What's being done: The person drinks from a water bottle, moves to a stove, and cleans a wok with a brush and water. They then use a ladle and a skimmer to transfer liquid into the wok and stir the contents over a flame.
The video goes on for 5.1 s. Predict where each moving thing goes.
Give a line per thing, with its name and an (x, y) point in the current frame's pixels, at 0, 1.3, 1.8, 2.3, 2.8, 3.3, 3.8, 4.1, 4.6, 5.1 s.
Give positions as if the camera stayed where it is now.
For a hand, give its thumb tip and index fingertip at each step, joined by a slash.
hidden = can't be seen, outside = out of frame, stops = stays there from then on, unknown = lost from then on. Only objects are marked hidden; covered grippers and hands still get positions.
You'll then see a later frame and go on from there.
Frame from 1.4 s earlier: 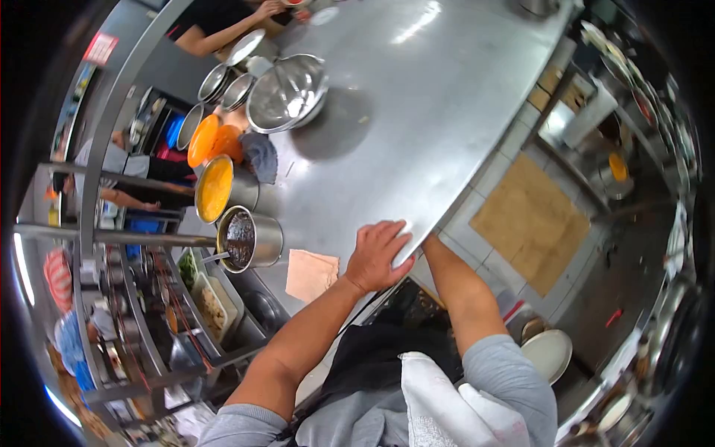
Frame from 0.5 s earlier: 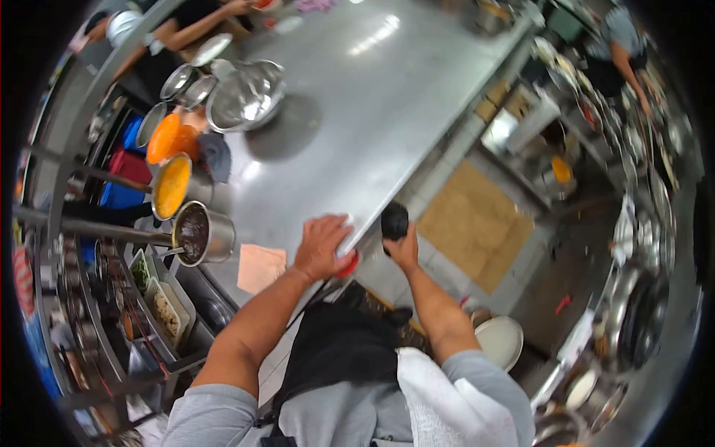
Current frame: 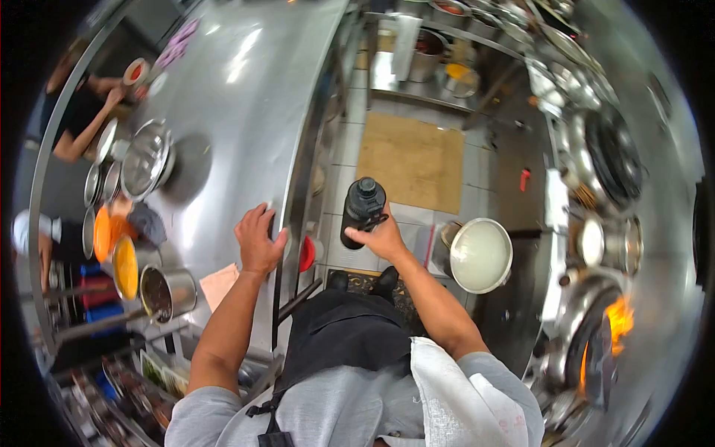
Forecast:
black water bottle with Lakers sticker: (360, 218) outside outside outside outside outside outside outside outside outside
black bottle cap with carry loop: (366, 193) outside outside outside (411, 422) (412, 394) (413, 402) (415, 413) (412, 427) (415, 426)
left hand: (283, 233)/(272, 212) outside outside outside (425, 422)/(433, 413) (429, 393)/(436, 383) (428, 401)/(435, 394) (429, 418)/(433, 403) (426, 429)/(424, 422) (430, 428)/(438, 414)
right hand: (349, 231)/(365, 200) outside outside outside unknown

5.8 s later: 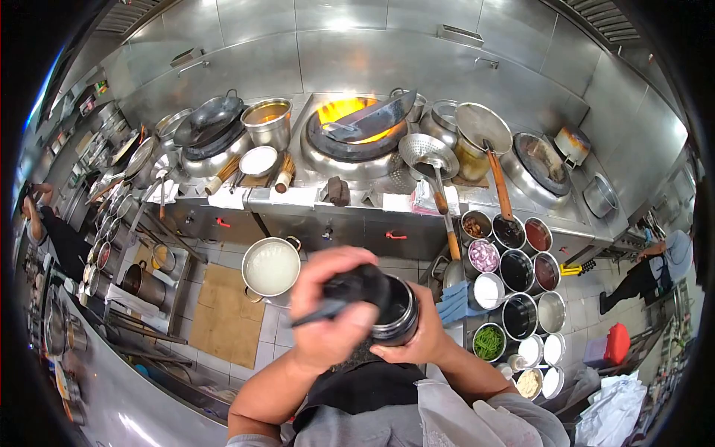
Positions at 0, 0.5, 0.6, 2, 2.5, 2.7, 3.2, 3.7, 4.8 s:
black water bottle with Lakers sticker: (394, 316) (392, 333) (389, 336) (333, 342) (274, 347) (260, 340) (239, 333) (213, 407) hidden
black bottle cap with carry loop: (355, 292) (365, 307) (363, 309) (302, 328) (222, 348) (210, 340) (226, 338) hidden hidden
left hand: (373, 312)/(349, 257) (385, 340)/(346, 274) (369, 348)/(339, 273) (326, 372)/(312, 301) (243, 362)/(216, 325) (226, 343)/(204, 323) (196, 412)/(182, 420) (210, 416)/(188, 418) (210, 416)/(188, 419)
right hand: (372, 348)/(397, 284) (368, 359)/(386, 300) (367, 356)/(383, 299) (339, 378)/(318, 311) (281, 374)/(264, 326) (269, 365)/(248, 321) (248, 340)/(232, 321) (218, 405)/(204, 405) (296, 327)/(286, 319)

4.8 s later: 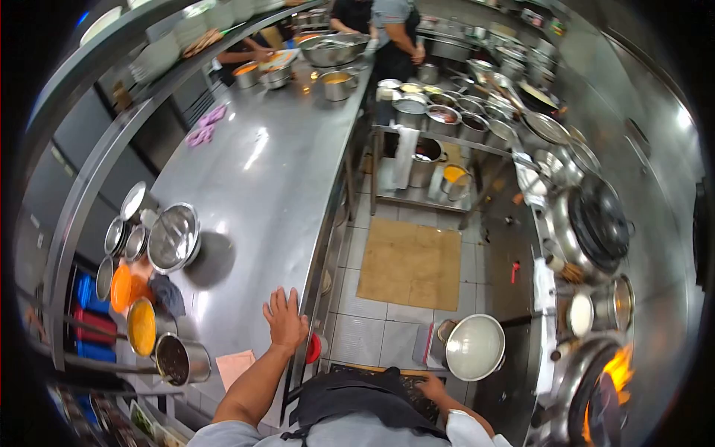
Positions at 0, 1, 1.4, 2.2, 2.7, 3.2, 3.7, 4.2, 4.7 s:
left hand: (303, 319)/(292, 292) (325, 343)/(329, 331) (352, 421)/(360, 414) (343, 405)/(348, 396) stops
right hand: (414, 385)/(422, 372) outside outside outside stops

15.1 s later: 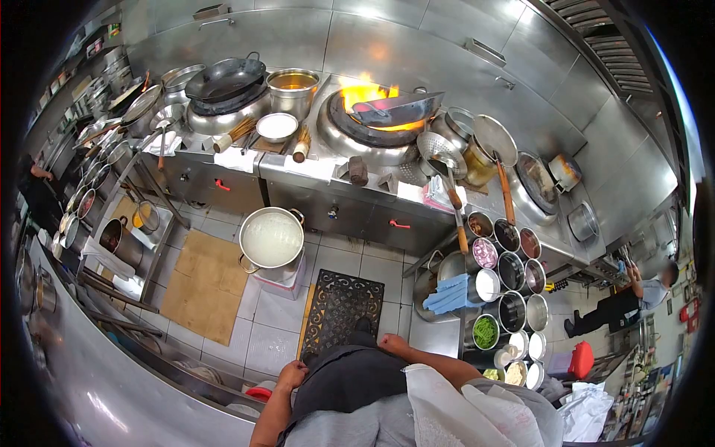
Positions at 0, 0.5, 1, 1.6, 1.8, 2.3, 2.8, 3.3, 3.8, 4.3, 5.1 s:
long steel ladle with wooden grip: (456, 207) (456, 207) (456, 207) (456, 207) (456, 207) (457, 208) (458, 196) (441, 155) (424, 156) (398, 159) (361, 163)
right hand: (376, 346)/(379, 345) (377, 345)/(381, 346) (377, 346)/(381, 346) (378, 346)/(381, 345) (379, 344)/(383, 345) (448, 255)/(455, 253) (459, 223)/(461, 223) (429, 205)/(433, 195) (410, 202)/(417, 194) (386, 209)/(393, 200) (369, 213)/(374, 205)

